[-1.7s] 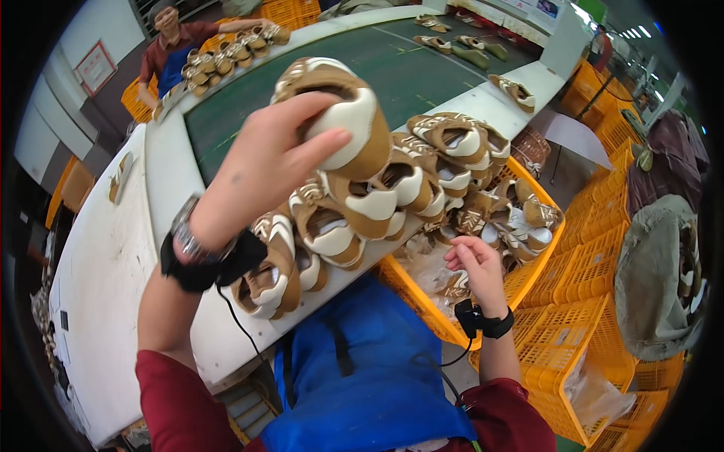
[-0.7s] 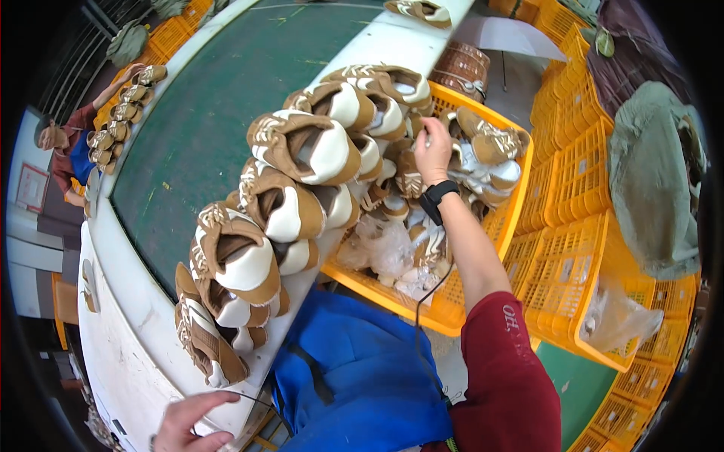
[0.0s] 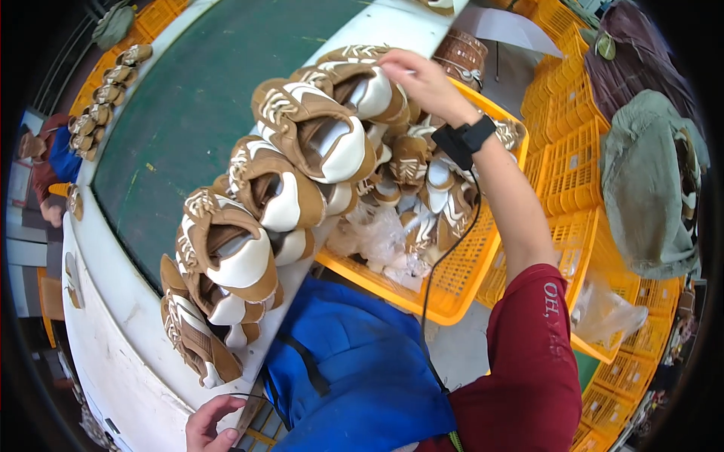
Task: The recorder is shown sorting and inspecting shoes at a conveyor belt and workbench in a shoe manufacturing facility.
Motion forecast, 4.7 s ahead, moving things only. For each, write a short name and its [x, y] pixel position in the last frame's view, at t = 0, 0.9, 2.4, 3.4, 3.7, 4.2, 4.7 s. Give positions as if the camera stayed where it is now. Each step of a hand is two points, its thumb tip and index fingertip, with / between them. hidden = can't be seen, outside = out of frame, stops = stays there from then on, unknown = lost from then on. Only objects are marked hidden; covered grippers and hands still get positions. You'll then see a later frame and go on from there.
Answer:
brown and white sneaker: hidden hidden hidden [402, 213] [460, 215] [255, 355] [166, 397]
left hand: [238, 433]/[230, 398] [310, 414]/[275, 384] [174, 390]/[158, 365] [291, 440]/[283, 408] [310, 430]/[306, 405] [310, 437]/[251, 426] [179, 424]/[183, 399]
right hand: [394, 76]/[388, 72] [474, 204]/[448, 199] [441, 203]/[442, 208] [439, 192]/[443, 185] [443, 287]/[447, 293] [281, 386]/[297, 414] [293, 361]/[286, 360]

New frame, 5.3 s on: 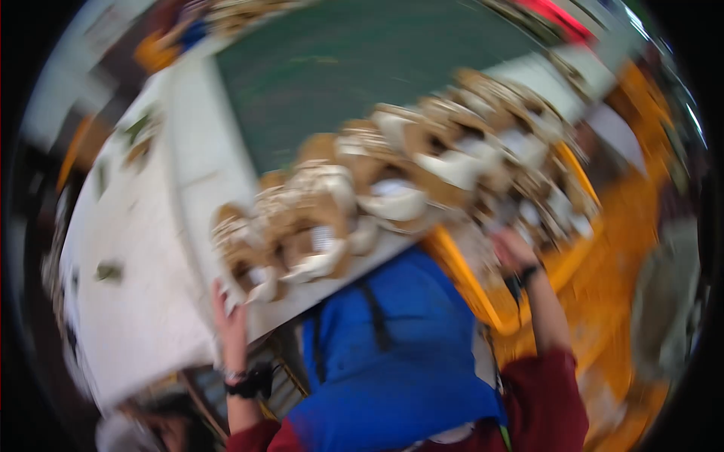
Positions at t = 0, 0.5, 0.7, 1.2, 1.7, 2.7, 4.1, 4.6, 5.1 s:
brown and white sneaker: hidden hidden hidden [548, 222] [541, 78] [544, 102] stops
brown and white sneaker: hidden hidden hidden hidden hidden [522, 223] [555, 158] [466, 115] [477, 127]
left hand: [244, 305]/[224, 283] [221, 306]/[217, 286] [208, 315]/[201, 302] [226, 300]/[222, 284] [245, 303]/[241, 289] [303, 302]/[293, 277] [406, 330]/[413, 317] [390, 322]/[395, 308] unknown
right hand: [498, 231]/[499, 238] [494, 209]/[495, 214] [488, 204]/[480, 215] [563, 228]/[558, 222] [562, 118]/[559, 110] [524, 217]/[522, 229] [560, 244]/[586, 205] [507, 152]/[499, 135] [533, 244]/[533, 225]

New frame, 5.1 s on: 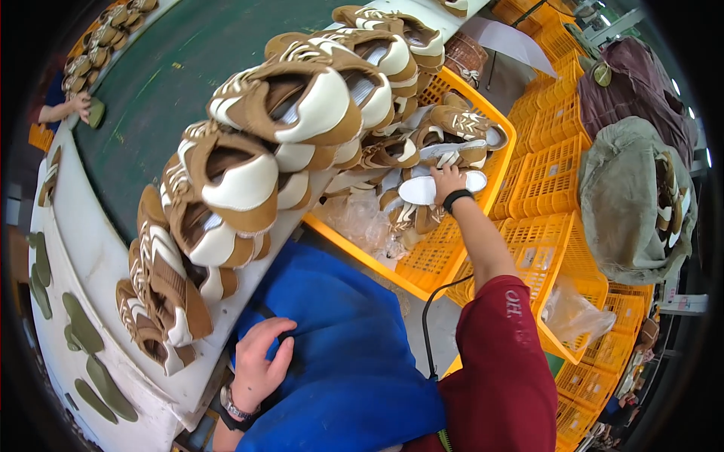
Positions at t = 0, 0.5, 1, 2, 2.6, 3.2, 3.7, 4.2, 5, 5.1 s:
brown and white sneaker: [441, 186] [414, 191] [406, 230] [119, 334] [138, 309] stops
brown and white sneaker: hidden hidden hidden hidden hidden hidden [360, 182] [486, 49] [344, 45] [344, 45]
right hand: [440, 190]/[434, 169] [424, 192]/[426, 186] [432, 239]/[396, 226] [197, 320]/[171, 291] [400, 187]/[396, 183] [345, 204]/[345, 203] [362, 181]/[359, 182] [448, 95]/[461, 80] [471, 126]/[471, 116] [474, 142]/[475, 131]

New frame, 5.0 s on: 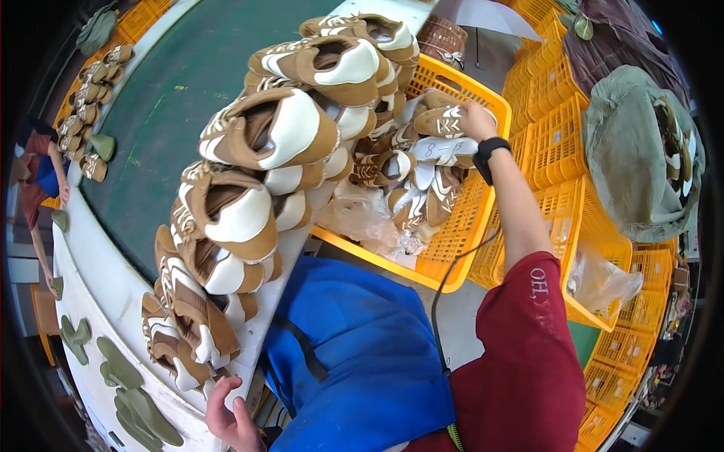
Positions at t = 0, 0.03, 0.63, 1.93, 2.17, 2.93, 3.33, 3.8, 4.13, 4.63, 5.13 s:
brown and white sneaker: [170, 342] [170, 342] [170, 342] [170, 342] [170, 342] [170, 342] [170, 342] [170, 342] [172, 345] [175, 333] [67, 286]
brown and white sneaker: [450, 120] [452, 120] [452, 134] [185, 368] [78, 300] [70, 294] stops
green plastic shoe last: hidden hidden hidden [111, 420] [110, 388] [120, 311] [149, 173] [163, 147] stops
left hand: [230, 399]/[221, 384] [233, 397]/[223, 382] [256, 387]/[248, 371] [168, 426]/[169, 394] [84, 358]/[88, 342] [129, 335]/[111, 326] [155, 187]/[144, 173] [116, 197]/[107, 180] [178, 382]/[155, 362] [203, 372]/[186, 359] [72, 360]/[64, 338]
right hand: [460, 111]/[458, 100] [468, 126]/[467, 114] [455, 159]/[451, 167] [271, 361]/[243, 353] [310, 312]/[289, 299] [358, 256]/[351, 246] [387, 256]/[383, 249] [376, 267]/[372, 254] [371, 262]/[368, 248] [385, 245]/[393, 230] [388, 255]/[393, 249]

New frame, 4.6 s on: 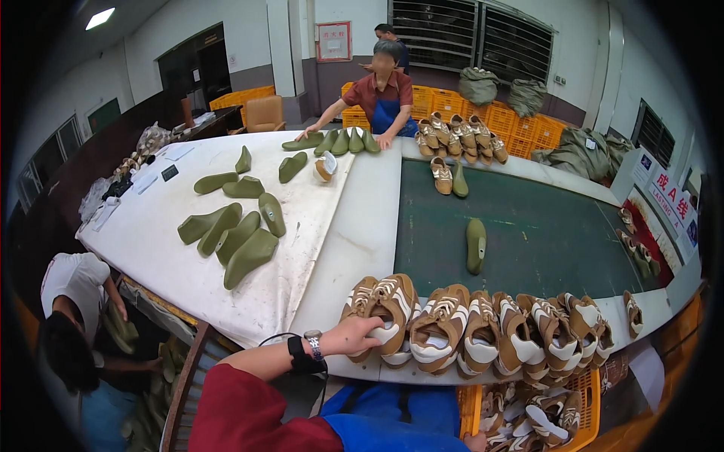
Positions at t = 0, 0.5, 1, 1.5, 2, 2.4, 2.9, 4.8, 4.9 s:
brown and white sneaker: [390, 311] [422, 209] [456, 203] [475, 225] [482, 230] stops
brown and white sneaker: [546, 423] [546, 423] [546, 423] [546, 423] [541, 420] [542, 412] [567, 411] [387, 312] [387, 312]
clear plastic bag: [494, 407] [494, 407] [494, 407] [494, 407] [494, 407] [494, 407] hidden [474, 415] [485, 423]
left hand: [380, 344]/[382, 326] [367, 208]/[385, 203] [451, 216]/[450, 209] [461, 233]/[467, 223] [395, 235]/[406, 223] [368, 264]/[371, 248] [449, 394]/[475, 364] [331, 302]/[331, 288] [334, 301]/[336, 286]
right hand: [468, 432]/[479, 432] [464, 437]/[469, 438] [457, 443]/[462, 445] [453, 439]/[457, 441] [552, 434]/[561, 425] [534, 431]/[534, 432] [570, 425]/[568, 408] [488, 419]/[502, 419] [503, 433]/[511, 434]

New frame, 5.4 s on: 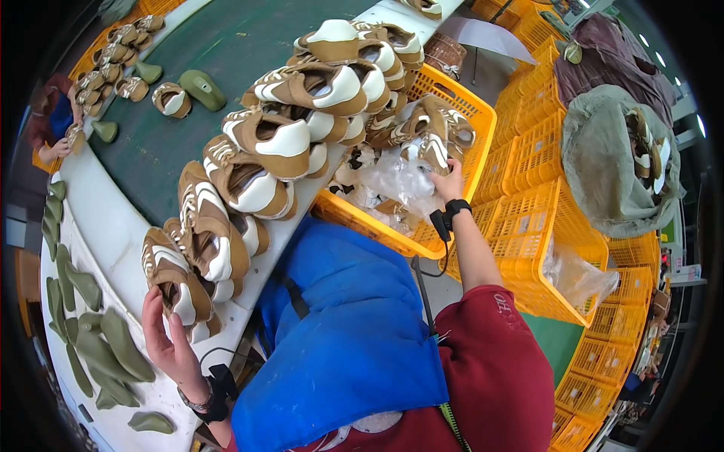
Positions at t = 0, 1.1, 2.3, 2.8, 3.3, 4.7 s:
clear plastic bag: [398, 183] [371, 209] hidden hidden hidden hidden
brown and white sneaker: hidden [399, 194] [112, 316] [57, 225] [57, 225] hidden
green plastic shoe last: hidden hidden [80, 289] [80, 289] [81, 290] [171, 146]
left hand: [171, 316]/[157, 297] [187, 313]/[178, 294] [166, 346]/[136, 337] [121, 296]/[102, 297] [109, 288]/[84, 284] [189, 151]/[181, 150]
right hand: [432, 179]/[449, 161] [402, 221]/[405, 218] [218, 272]/[195, 255] [321, 191]/[311, 186] [331, 184]/[326, 183] [387, 176]/[384, 180]

